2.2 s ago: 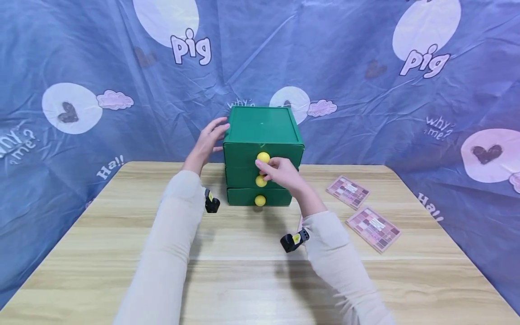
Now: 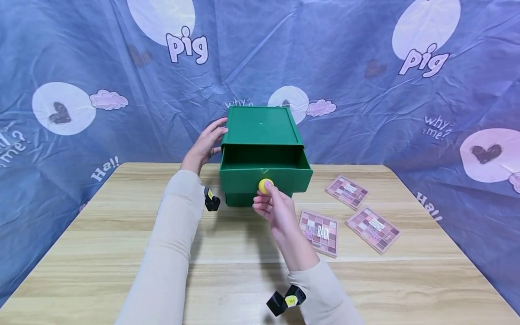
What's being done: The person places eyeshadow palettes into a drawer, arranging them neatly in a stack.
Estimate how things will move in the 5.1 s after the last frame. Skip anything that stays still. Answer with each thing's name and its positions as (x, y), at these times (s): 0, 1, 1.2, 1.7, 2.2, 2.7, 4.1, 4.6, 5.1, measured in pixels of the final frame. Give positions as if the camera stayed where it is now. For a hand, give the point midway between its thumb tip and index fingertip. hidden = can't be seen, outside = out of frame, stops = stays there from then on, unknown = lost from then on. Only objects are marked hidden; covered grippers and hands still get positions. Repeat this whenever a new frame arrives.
green drawer with yellow knob: (266, 179) (268, 192) (268, 195) (269, 203) (270, 210) stops
right hand: (266, 187) (268, 205) (269, 208) (268, 218) (269, 224) (266, 225) (286, 238) (314, 229) (332, 234)

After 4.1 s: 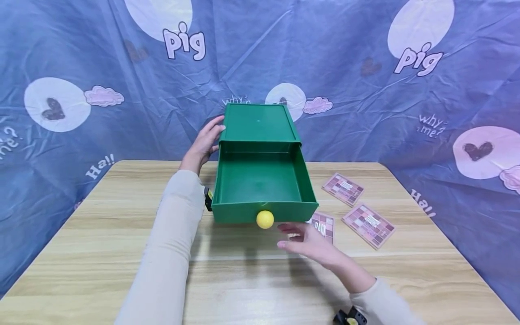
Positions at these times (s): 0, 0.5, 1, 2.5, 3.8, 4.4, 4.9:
pink eyeshadow palette with BACK lettering: (318, 227) (318, 227) (318, 227) (314, 229) (333, 209) (343, 187) (340, 167)
right hand: (284, 235) (311, 226) (329, 230) (335, 235) (355, 214) (368, 195) (367, 173)

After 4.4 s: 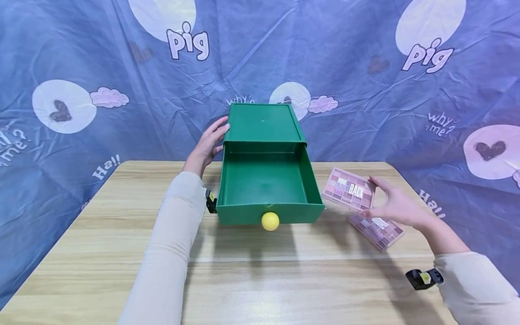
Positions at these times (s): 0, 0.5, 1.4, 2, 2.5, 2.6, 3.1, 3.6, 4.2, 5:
pink eyeshadow palette with BACK lettering: (349, 190) (346, 169) (303, 154) (267, 168) (257, 177) (254, 179) (248, 188) stops
right hand: (375, 196) (373, 173) (328, 155) (291, 166) (278, 174) (276, 175) (268, 183) (267, 188) (267, 191) (295, 155)

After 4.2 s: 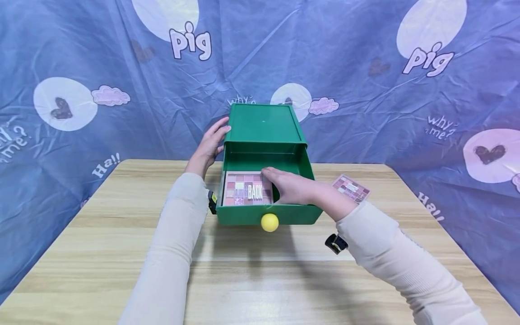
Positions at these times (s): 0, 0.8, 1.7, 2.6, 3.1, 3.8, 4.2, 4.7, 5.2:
right hand: (268, 191) (296, 155) (352, 150) (362, 173) (361, 187) (363, 196) (363, 197) (364, 196) (367, 190)

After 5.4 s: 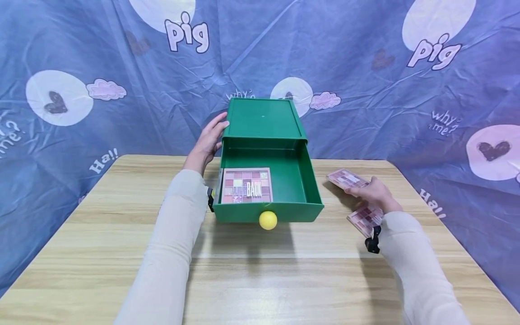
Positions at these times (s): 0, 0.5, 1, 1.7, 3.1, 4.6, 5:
pink eyeshadow palette with white lettering: (348, 181) (347, 166) (344, 157) (342, 143) (288, 156) (252, 183) (250, 184)
right hand: (369, 184) (368, 170) (364, 161) (363, 150) (313, 156) (271, 180) (269, 182)

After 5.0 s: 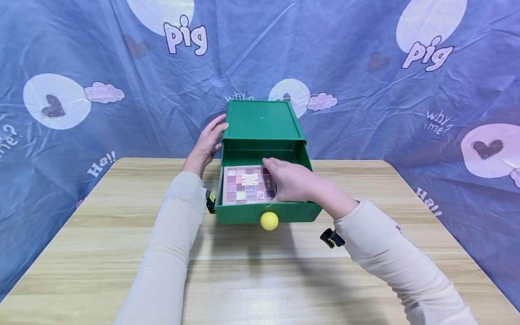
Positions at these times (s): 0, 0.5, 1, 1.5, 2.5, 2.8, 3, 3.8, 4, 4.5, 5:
right hand: (269, 182) (267, 182) (270, 167) (300, 152) (372, 178) (387, 190) (397, 200) (393, 232) (391, 235) stops

